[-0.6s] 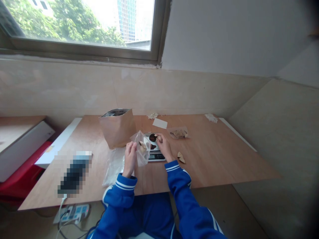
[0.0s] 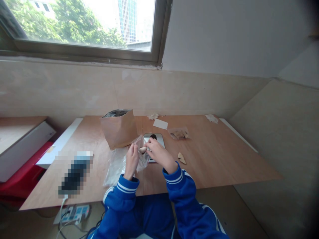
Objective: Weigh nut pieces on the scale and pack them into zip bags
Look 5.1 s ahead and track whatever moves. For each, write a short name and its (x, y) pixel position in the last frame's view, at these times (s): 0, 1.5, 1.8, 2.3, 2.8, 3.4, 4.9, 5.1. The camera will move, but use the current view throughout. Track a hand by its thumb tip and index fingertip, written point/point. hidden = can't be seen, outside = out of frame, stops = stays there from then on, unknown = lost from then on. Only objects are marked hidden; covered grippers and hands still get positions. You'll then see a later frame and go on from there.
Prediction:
clear zip bag: (141, 153) (140, 149) (139, 148) (141, 150) (145, 152) (142, 149) (152, 155) (151, 154)
handful of pale nut pieces: hidden (143, 150) (142, 150) (144, 152) (145, 153) (146, 154) (153, 152) (152, 153)
dark round nut piece: (154, 137) (154, 137) (152, 139) (148, 129) (143, 142) (137, 148) (142, 161) (140, 159)
left hand: (138, 144)/(141, 144) (133, 143)/(137, 142) (132, 144)/(136, 143) (134, 143)/(136, 142) (144, 148)/(147, 149) (135, 145)/(136, 146) (139, 147)/(142, 149) (134, 145)/(138, 147)
right hand: (148, 149)/(144, 151) (152, 136)/(150, 127) (154, 141)/(152, 135) (151, 133)/(150, 134) (144, 142)/(144, 146) (146, 154)/(148, 141) (164, 146)/(156, 147) (168, 146)/(161, 148)

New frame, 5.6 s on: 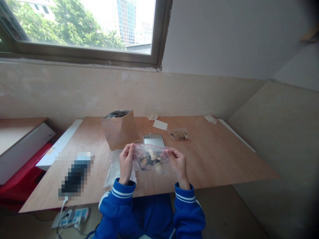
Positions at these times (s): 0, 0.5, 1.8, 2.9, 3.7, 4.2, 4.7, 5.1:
clear zip bag: (151, 159) (158, 155) (154, 155) stops
handful of pale nut pieces: (152, 155) (161, 152) (154, 152) (155, 152) (154, 153) (152, 155) (153, 155) hidden
dark round nut piece: (144, 163) (153, 160) (147, 160) (148, 160) (146, 160) (144, 160) (145, 161) hidden
left hand: (134, 145)/(137, 149) (142, 150)/(144, 150) (136, 146)/(136, 147) (142, 149)/(142, 149) (144, 150)/(144, 148) (142, 150)/(143, 149) (145, 151)/(145, 150) (145, 152)/(145, 151)
right hand: (166, 150)/(163, 151) (174, 146)/(169, 147) (172, 148)/(167, 149) (168, 148)/(166, 149) (165, 148)/(162, 148) (162, 149)/(161, 151) (157, 151)/(156, 152) (156, 150)/(155, 145)

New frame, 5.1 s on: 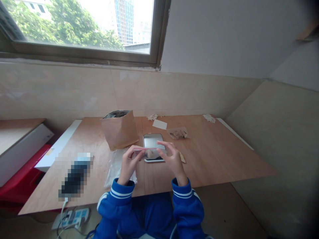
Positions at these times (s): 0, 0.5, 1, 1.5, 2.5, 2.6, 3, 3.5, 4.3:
clear zip bag: (153, 155) (148, 157) (148, 162) (148, 160) (142, 155) (142, 155) (142, 155) (150, 156) (179, 136)
dark round nut piece: hidden hidden hidden hidden (138, 156) (139, 157) (137, 157) (144, 159) hidden
left hand: (145, 151)/(145, 151) (145, 152)/(146, 150) (145, 152)/(147, 153) (145, 148)/(148, 141) (136, 143)/(142, 143) (136, 143)/(141, 145) (132, 143)/(135, 147) (139, 143)/(142, 150) (137, 150)/(139, 146)
right hand: (156, 149)/(155, 145) (151, 148)/(148, 153) (149, 152)/(149, 155) (148, 148)/(147, 150) (146, 146)/(145, 149) (147, 146)/(146, 150) (149, 147)/(150, 153) (163, 149)/(167, 153) (184, 129)/(185, 132)

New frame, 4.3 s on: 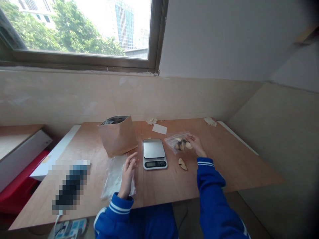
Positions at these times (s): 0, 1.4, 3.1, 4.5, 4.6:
brown paper pouch: (118, 136) (118, 135) (125, 151) (124, 147) (124, 147)
left hand: (135, 158)/(137, 153) (103, 119)/(101, 117) (119, 159)/(119, 157) (113, 146)/(112, 146) (113, 147)/(112, 146)
right hand: (184, 135)/(186, 138) (140, 170)/(135, 170) unknown

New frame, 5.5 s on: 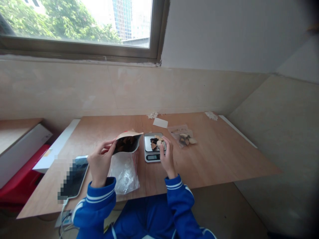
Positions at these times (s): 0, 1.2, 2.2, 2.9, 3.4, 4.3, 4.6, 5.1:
clear zip bag: hidden hidden hidden (124, 170) (123, 168) (141, 151) (142, 147) (144, 150)
brown paper pouch: (127, 143) (127, 145) (123, 135) (118, 128) stops
left hand: (116, 143)/(114, 142) (123, 157)/(122, 156) (110, 129)/(110, 127) (133, 161)/(129, 166) (136, 163)/(135, 169) (129, 151)/(129, 157) (136, 144)/(136, 151) (139, 144)/(140, 150)

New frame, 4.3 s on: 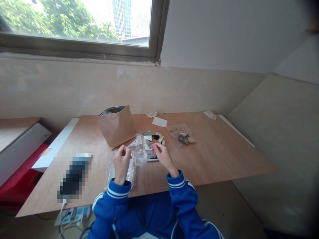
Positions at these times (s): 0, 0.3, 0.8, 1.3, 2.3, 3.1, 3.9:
clear zip bag: (140, 150) (141, 146) (143, 149) (143, 158) (142, 150) stops
dark-shelled nut piece: (149, 143) (149, 143) (149, 143) (149, 143) hidden (150, 142) (148, 132)
cream-colored nut pieces: (162, 141) (162, 142) (159, 138) (144, 156) (141, 153) (139, 153) (141, 157)
left hand: (129, 149)/(128, 156) (135, 143)/(135, 149) (139, 142)/(139, 149) (136, 144)/(139, 139) (133, 143)/(135, 137) (131, 144)/(132, 138) (133, 143)/(136, 142)
right hand: (153, 144)/(150, 148) (160, 142)/(160, 139) (159, 141)/(161, 136) (144, 156)/(143, 162) (154, 138)/(153, 133) (147, 145)/(149, 136) (150, 134)/(149, 135)

